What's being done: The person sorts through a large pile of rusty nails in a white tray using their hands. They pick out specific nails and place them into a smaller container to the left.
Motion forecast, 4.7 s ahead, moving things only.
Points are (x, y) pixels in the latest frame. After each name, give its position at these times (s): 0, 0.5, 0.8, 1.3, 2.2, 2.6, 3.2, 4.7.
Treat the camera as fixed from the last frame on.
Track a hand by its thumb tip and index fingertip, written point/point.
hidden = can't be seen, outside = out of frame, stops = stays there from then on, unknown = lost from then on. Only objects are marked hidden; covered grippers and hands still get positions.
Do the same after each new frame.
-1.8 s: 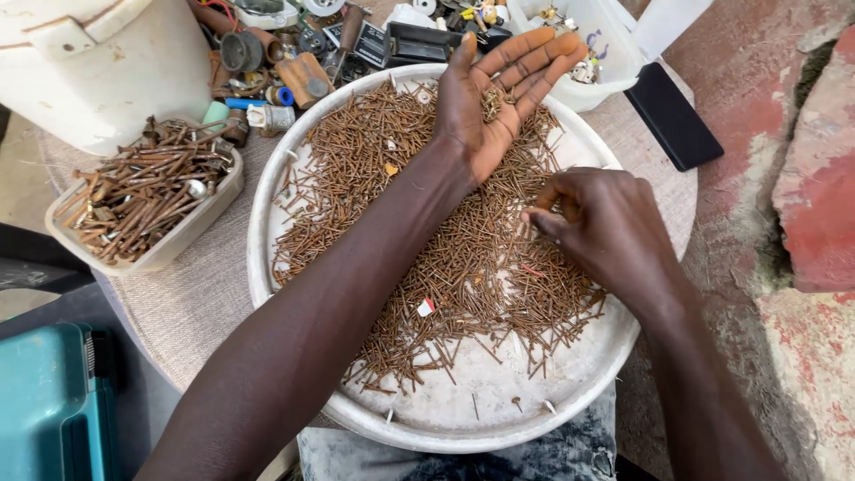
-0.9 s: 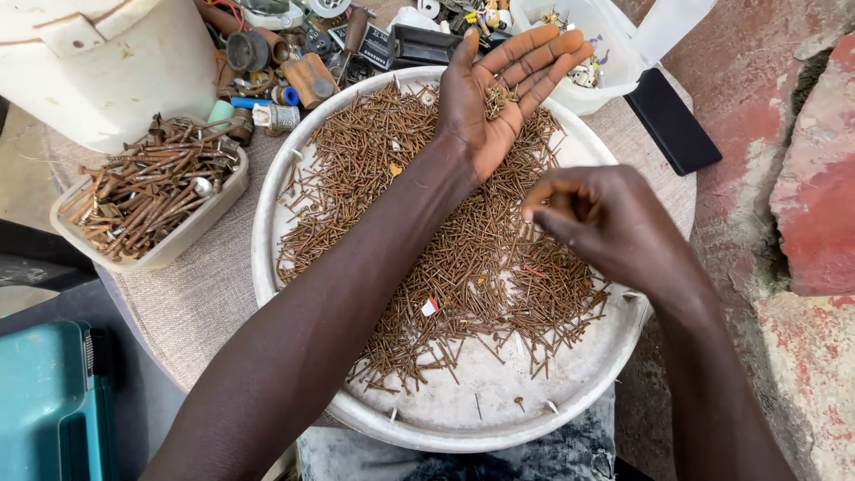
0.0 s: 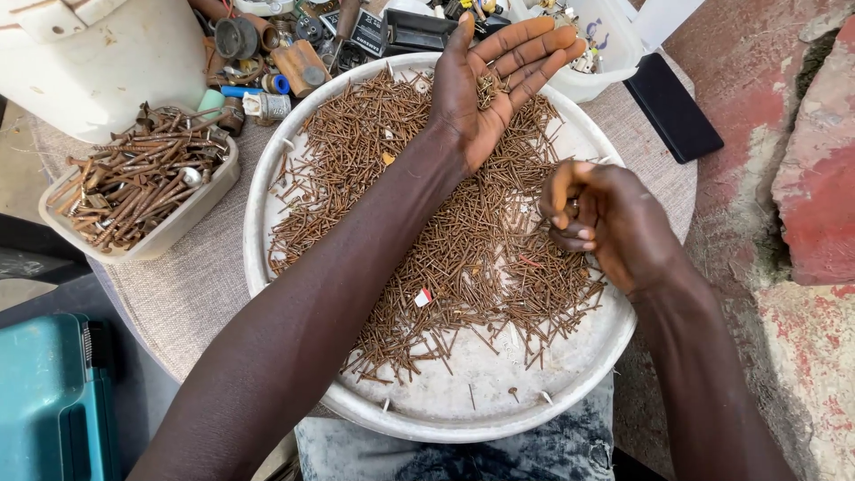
handful of small screws: (488, 90) (487, 87) (487, 90) (489, 87) (479, 83) (480, 91) (484, 90) (585, 144)
left hand: (466, 10)/(551, 28) (468, 9)/(551, 28) (471, 8)/(553, 29) (469, 5)/(555, 26) (449, 4)/(532, 14) (444, 8)/(534, 27) (448, 7)/(540, 37) (603, 45)/(666, 68)
right hand: (575, 167)/(560, 217) (528, 218)/(502, 211) (525, 220)/(508, 212) (506, 230)/(506, 233) (598, 154)/(549, 133) (502, 116)/(534, 160) (162, 97)/(130, 116) (616, 118)/(582, 106)

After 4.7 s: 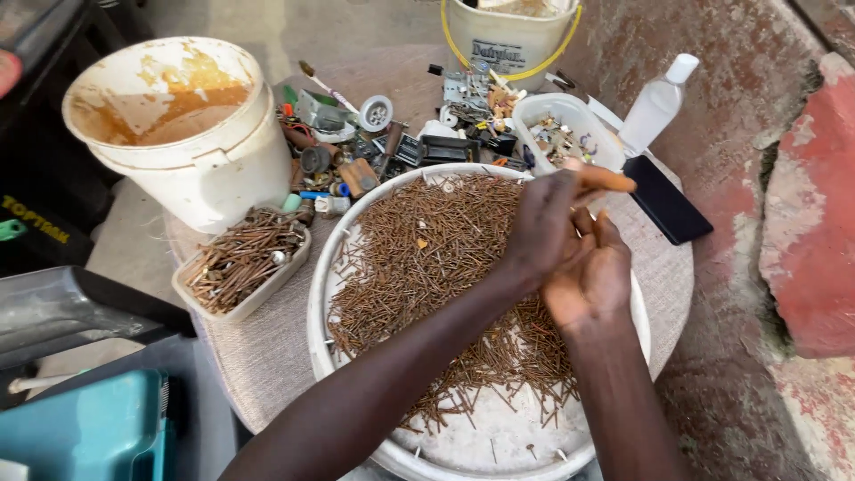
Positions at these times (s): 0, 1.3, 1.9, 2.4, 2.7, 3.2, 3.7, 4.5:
left hand: (579, 164)/(628, 178) (493, 355)/(496, 305) (493, 352)/(492, 298) (523, 254)/(545, 196) (526, 235)/(550, 197) (525, 233)/(543, 203) (541, 252)/(550, 251) (539, 273)/(550, 274)
right hand: (604, 209)/(575, 201) (574, 112)/(583, 121) (597, 266)/(585, 247) (597, 345)/(588, 317) (561, 372)/(551, 331) (587, 312)/(570, 302) (581, 288)/(579, 283) (568, 301)/(556, 292)

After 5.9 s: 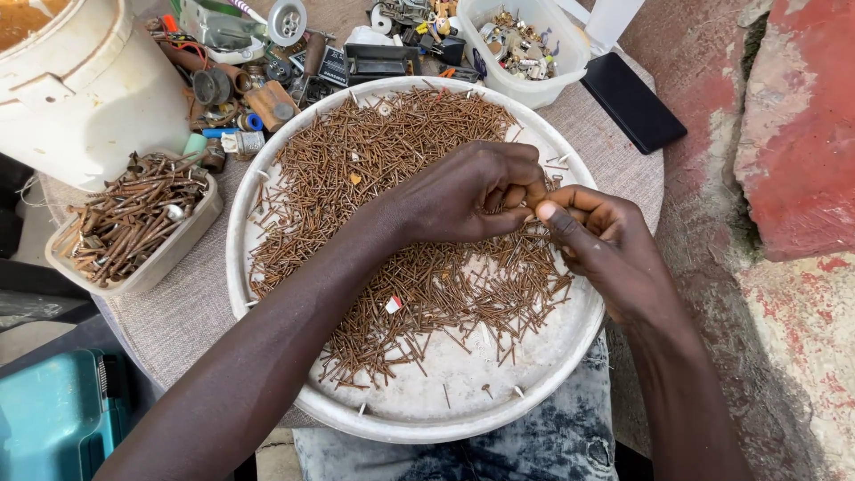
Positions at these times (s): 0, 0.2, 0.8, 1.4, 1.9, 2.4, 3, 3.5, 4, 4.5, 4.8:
left hand: (532, 208)/(525, 218) (534, 200)/(542, 203) (507, 168)/(533, 151) (498, 175)/(518, 164) (502, 185)/(516, 179) (439, 228)/(447, 211) (173, 195)/(181, 171) (133, 192)/(156, 155) (339, 281)/(380, 262) (303, 267)/(337, 237) (274, 265)/(301, 229)
right hand: (544, 212)/(530, 212) (535, 199)/(525, 210) (568, 197)/(552, 203) (496, 309)/(471, 292) (513, 289)/(506, 287) (460, 222)/(453, 217) (512, 244)/(486, 238) (515, 248)/(497, 245) (437, 320)/(418, 309) (414, 311)/(400, 256) (402, 295)/(385, 267)

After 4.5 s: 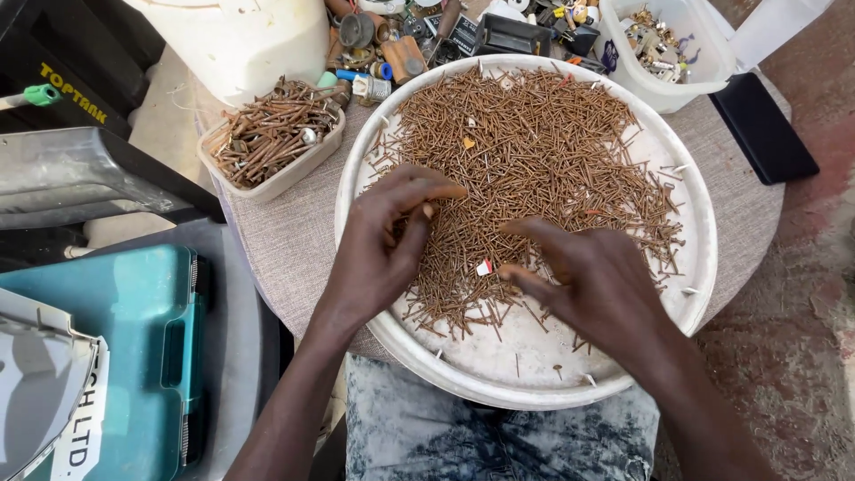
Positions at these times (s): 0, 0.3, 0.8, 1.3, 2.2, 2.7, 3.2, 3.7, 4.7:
left hand: (421, 211)/(462, 190) (401, 202)/(438, 173) (409, 206)/(443, 188) (428, 212)/(464, 203) (421, 217)/(464, 193) (471, 256)/(503, 240) (476, 251)/(486, 264) (511, 220)/(515, 216) (457, 17)/(472, 1)
right hand: (504, 280)/(502, 226) (492, 264)/(481, 234) (502, 285)/(500, 276) (505, 291)/(500, 268) (558, 275)/(550, 256) (551, 271)/(548, 255) (605, 236)/(603, 245) (639, 191)/(628, 219) (530, 81)/(536, 120)

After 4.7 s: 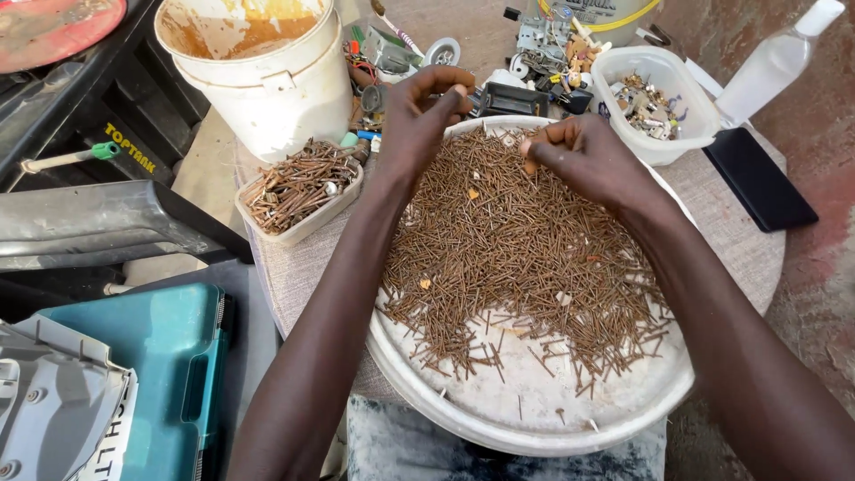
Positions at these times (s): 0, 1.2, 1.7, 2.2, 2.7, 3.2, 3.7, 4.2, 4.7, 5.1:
left hand: (457, 94)/(470, 81) (490, 194)/(527, 137) (486, 192)/(525, 139) (487, 189)/(526, 137) (504, 131)/(512, 121) (494, 126)/(522, 117) (501, 166)/(514, 177) stops
right hand: (521, 145)/(528, 178) (547, 215)/(549, 215) (516, 194)/(492, 183) (526, 178)/(510, 171) (602, 115)/(589, 99) (555, 159)/(542, 155) (562, 134)/(550, 129) (553, 153)/(543, 143) (552, 145)/(550, 143) (545, 148)/(540, 141)

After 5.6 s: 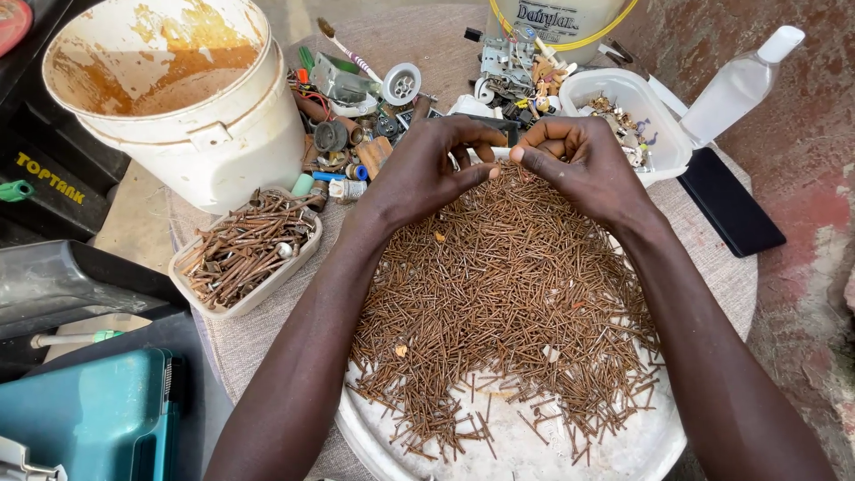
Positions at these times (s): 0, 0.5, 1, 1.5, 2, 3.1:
left hand: (498, 171)/(505, 146) (491, 169)/(499, 179) (483, 165)/(493, 176) (488, 165)/(500, 168) (504, 153)/(509, 153) (493, 158)/(491, 176)
right hand: (514, 156)/(511, 157) (539, 175)/(534, 175) (541, 182)/(531, 176) (539, 159)/(529, 160) (510, 162)/(498, 166) (533, 122)/(532, 149)

